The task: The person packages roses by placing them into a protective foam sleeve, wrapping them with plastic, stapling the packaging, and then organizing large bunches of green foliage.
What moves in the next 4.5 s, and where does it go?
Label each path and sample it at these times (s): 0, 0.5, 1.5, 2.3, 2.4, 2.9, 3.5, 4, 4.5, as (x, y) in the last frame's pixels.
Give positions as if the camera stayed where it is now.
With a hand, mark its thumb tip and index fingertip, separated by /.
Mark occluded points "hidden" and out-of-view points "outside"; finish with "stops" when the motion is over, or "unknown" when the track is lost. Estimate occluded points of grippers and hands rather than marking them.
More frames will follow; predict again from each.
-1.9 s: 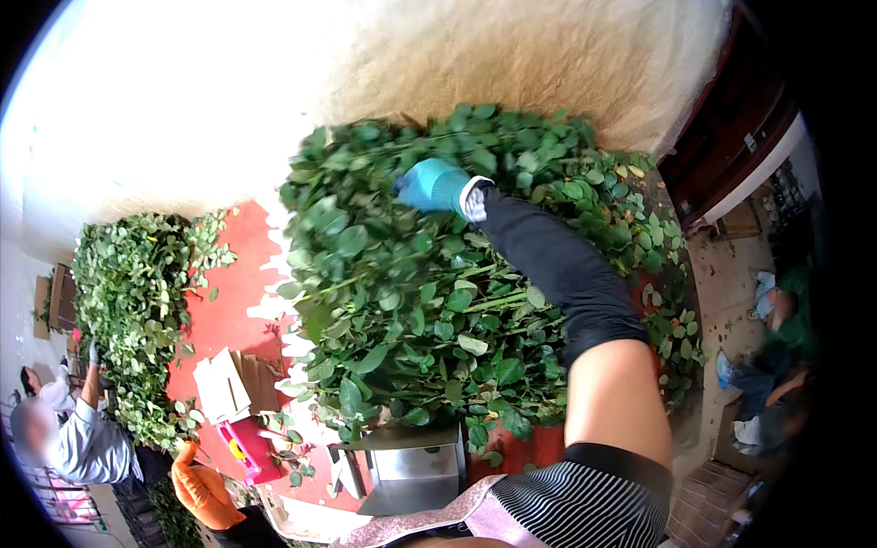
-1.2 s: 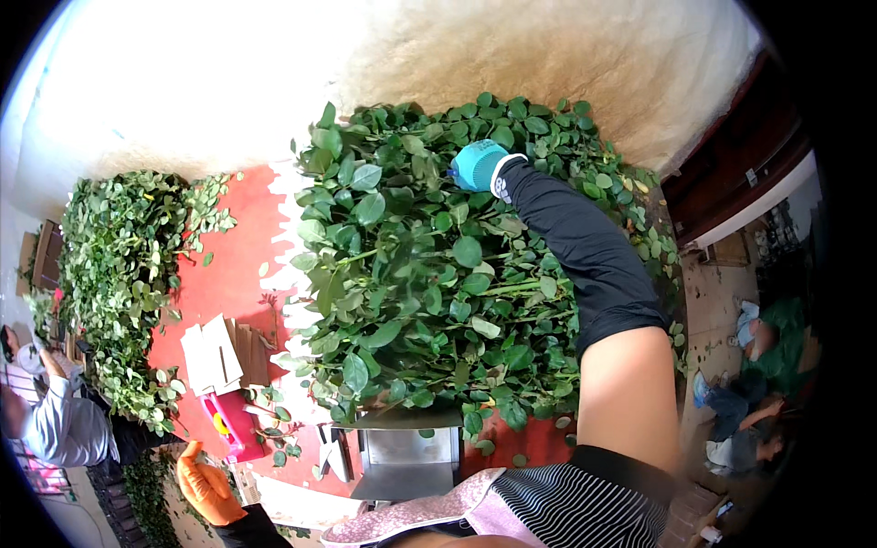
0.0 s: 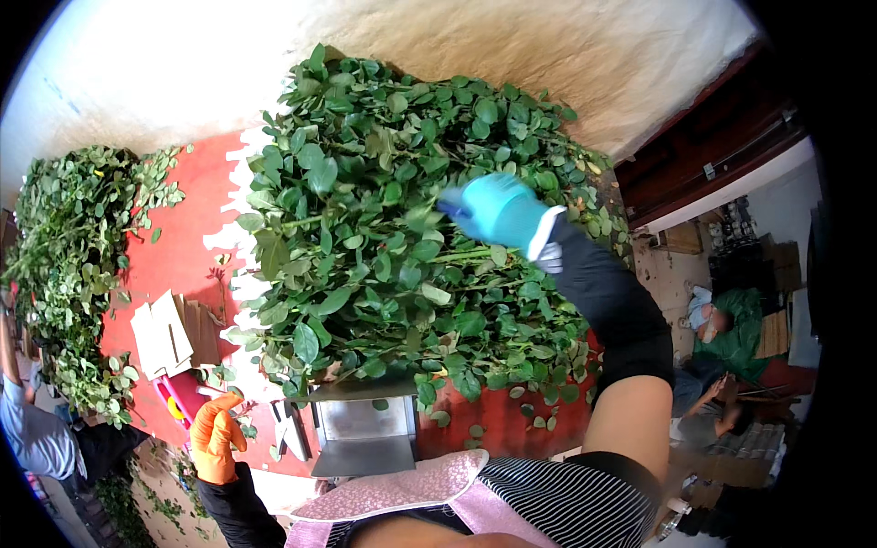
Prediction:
blue-handled scissors: (447, 207) (428, 184) (451, 131) (522, 256) (515, 346) (455, 299) (465, 345) (281, 477) (141, 408)
bunch of leafy rose stems: (404, 116) (378, 131) (380, 138) (413, 207) (413, 207) (413, 207) (413, 207) hidden hidden
left hand: (222, 413)/(235, 400) (214, 413)/(226, 401) (229, 434)/(238, 417) (278, 361)/(282, 369) (277, 367)/(278, 369) (291, 288)/(301, 287) (302, 279)/(305, 280) (292, 475)/(288, 426) (150, 411)/(145, 409)
right hand: (463, 202)/(453, 192) (444, 174)/(452, 172) (458, 137)/(460, 130) (538, 291)/(530, 249) (532, 375)/(520, 351) (467, 283)/(460, 288) (477, 332)/(469, 333) (321, 511)/(288, 480) (408, 481)/(396, 461)

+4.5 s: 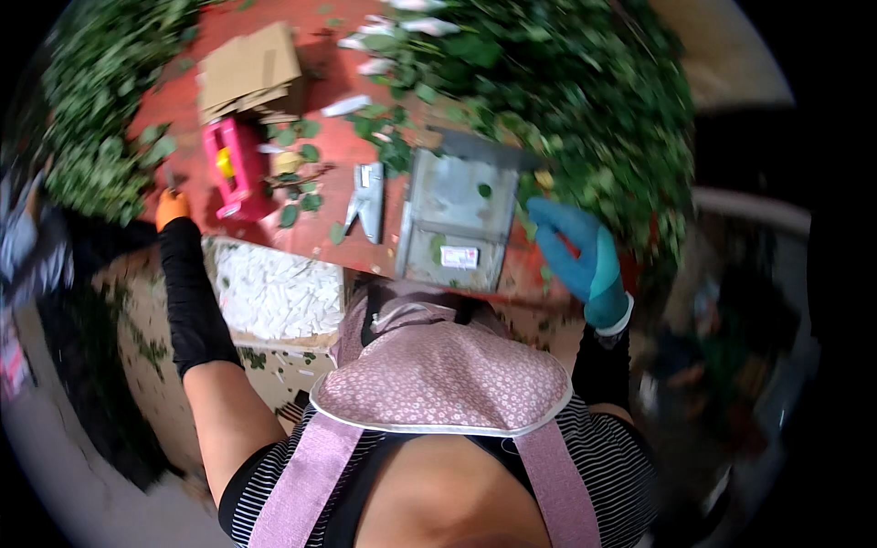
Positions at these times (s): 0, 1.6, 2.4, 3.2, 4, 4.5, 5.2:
blue-handled scissors: (171, 185) (212, 183) stops
black corrugated wrapping sheet: hidden (394, 261) (596, 366) (512, 199) (474, 205) (467, 215) (472, 186)
left hand: (180, 191)/(174, 189) (393, 299)/(401, 287) (481, 456)/(519, 455) (440, 257)/(442, 264) (408, 186)/(411, 202) (417, 188)/(426, 175) (404, 199)/(393, 189)
right hand: (544, 234)/(541, 208) (472, 374)/(477, 353) (653, 405)/(661, 368) (490, 197)/(481, 166) (430, 217)/(425, 200) (559, 208)/(561, 197) (538, 199)/(538, 199)

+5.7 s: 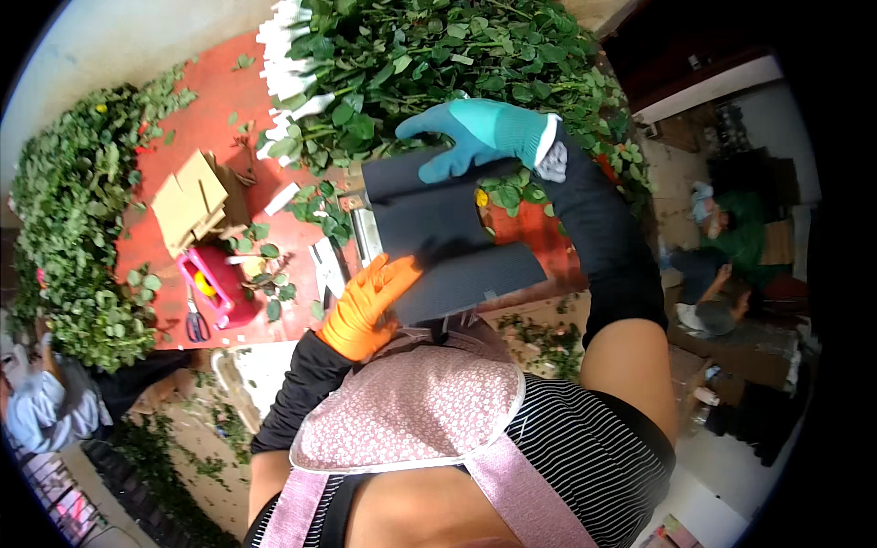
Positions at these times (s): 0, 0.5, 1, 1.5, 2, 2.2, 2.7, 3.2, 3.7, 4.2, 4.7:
black corrugated wrapping sheet: (432, 230) (510, 192) (606, 331) (666, 270) (626, 248) (546, 328) (506, 272) (405, 226) (426, 222) (409, 244) (408, 248)
left hand: (388, 317)/(422, 271) (329, 317)/(369, 306) (459, 340)/(466, 312) (540, 256)/(553, 207) (509, 285)/(493, 261) (593, 322)/(585, 305) (399, 365)/(410, 351) (367, 238)/(351, 238) (379, 242)/(358, 239) (371, 250)/(353, 254) (383, 266)/(354, 256)
right hand: (427, 176)/(409, 132) (688, 128)/(675, 116) (696, 320)/(695, 310) (722, 302)/(721, 284) (701, 223)/(702, 203) (605, 346)/(613, 315) (676, 275)/(651, 238) (462, 209)/(434, 191) (573, 228)/(535, 186) (418, 251)/(394, 215) (419, 250)/(399, 220)

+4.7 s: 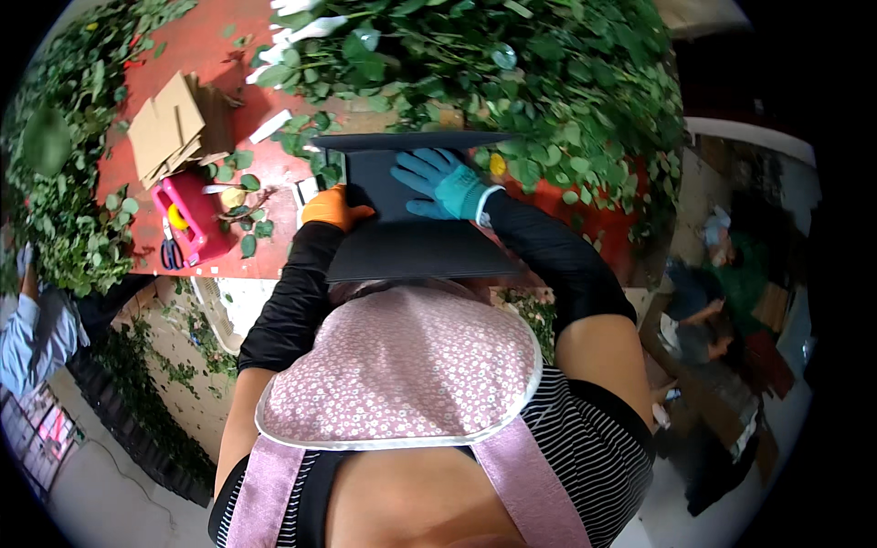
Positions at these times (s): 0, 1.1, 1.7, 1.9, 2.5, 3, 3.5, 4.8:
black corrugated wrapping sheet: (404, 199) (389, 211) (418, 211) (415, 214) (391, 221) (395, 223) (369, 207) (369, 207)
brown cardboard insert: hidden (115, 154) (387, 185) (388, 187) (393, 191) (379, 188) (363, 198) (363, 198)
silver plier stapler: (306, 193) (306, 193) (306, 193) (306, 193) (306, 193) (306, 193) (308, 188) (174, 230)
left hand: (373, 211)/(344, 193) (136, 175)/(129, 144) (384, 191)/(384, 190) (385, 192)/(383, 194) (396, 194)/(389, 204) (372, 202)/(364, 202) (342, 204)/(318, 191) (183, 244)/(149, 233)
right hand: (416, 205)/(401, 168) (411, 199)/(402, 178) (425, 203)/(430, 186) (429, 207)/(430, 189) (429, 208)/(421, 187) (414, 218)/(391, 181) (408, 214)/(383, 178) (184, 76)/(202, 65)

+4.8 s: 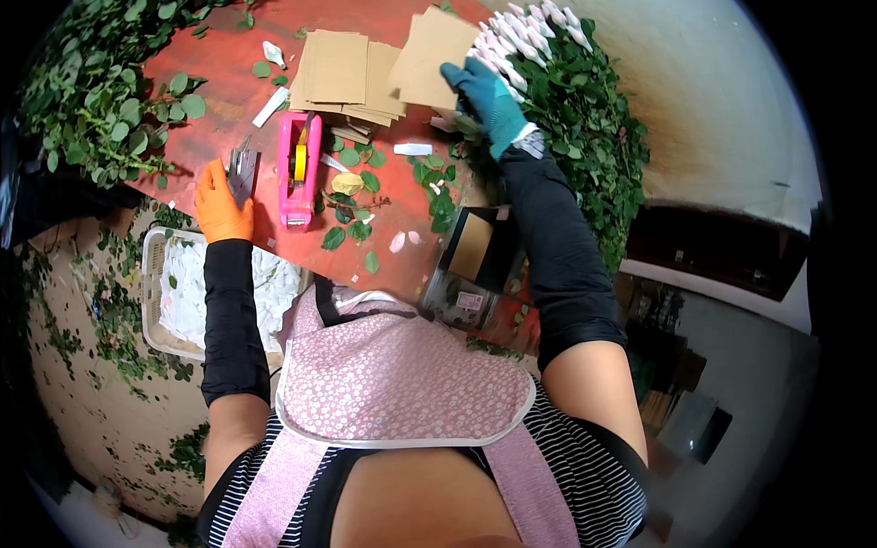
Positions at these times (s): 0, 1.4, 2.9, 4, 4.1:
brown cardboard card: (438, 58) (349, 205) (303, 369) (366, 178) (366, 178)
brown cardboard card: (411, 62) hidden hidden (400, 173) (400, 173)
left hand: (241, 197)/(218, 157) (322, 287)/(307, 262) (301, 395)/(294, 390) (319, 78)/(275, 58) (325, 83)/(284, 61)
right hand: (446, 70)/(447, 72) (372, 195)/(364, 184) (322, 335)/(313, 321) (386, 127)/(396, 114) (389, 130)/(392, 114)

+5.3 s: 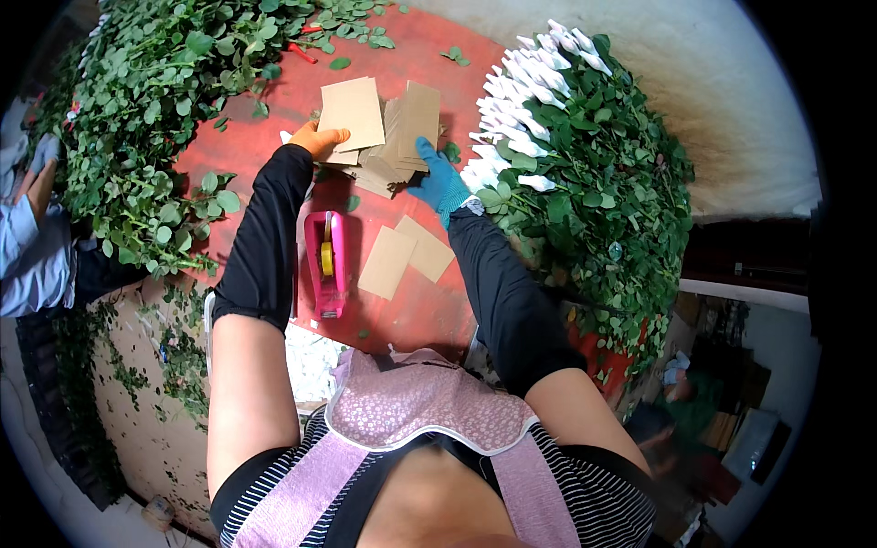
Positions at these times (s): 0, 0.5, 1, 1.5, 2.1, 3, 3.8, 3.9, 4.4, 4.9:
black corrugated wrapping sheet: (561, 301) (561, 301) (561, 301) (561, 301) (561, 301) (561, 301) (550, 346) (550, 342) (572, 341) (572, 341)
brown cardboard insert: (507, 326) (507, 326) (507, 326) (507, 326) (507, 326) (507, 326) (528, 317) (525, 313) (545, 323) (545, 323)
stack of brown cardboard cards: (388, 134) (396, 131) (422, 170) (388, 206) (377, 211) (387, 208) stops
single rose with white bud sleeve: hidden hidden hidden hidden hidden hidden (505, 210) (505, 210) (499, 198) (510, 271)
left hand: (349, 131)/(334, 123) (371, 162)/(360, 166) (373, 189)/(398, 194) (393, 265)/(360, 252) (392, 293)/(354, 271) (460, 321)/(465, 307) (484, 324)/(491, 310) (481, 323)/(488, 309) (474, 214)/(497, 178) (507, 277)/(530, 223)
right hand: (420, 140)/(424, 143) (410, 129)/(416, 125) (442, 155)/(433, 153) (438, 184)/(442, 182) (413, 189)/(418, 177) (585, 356)/(573, 343) (506, 341)/(501, 312) (536, 364)/(526, 346) (559, 251)/(544, 238) (560, 287)/(556, 261)

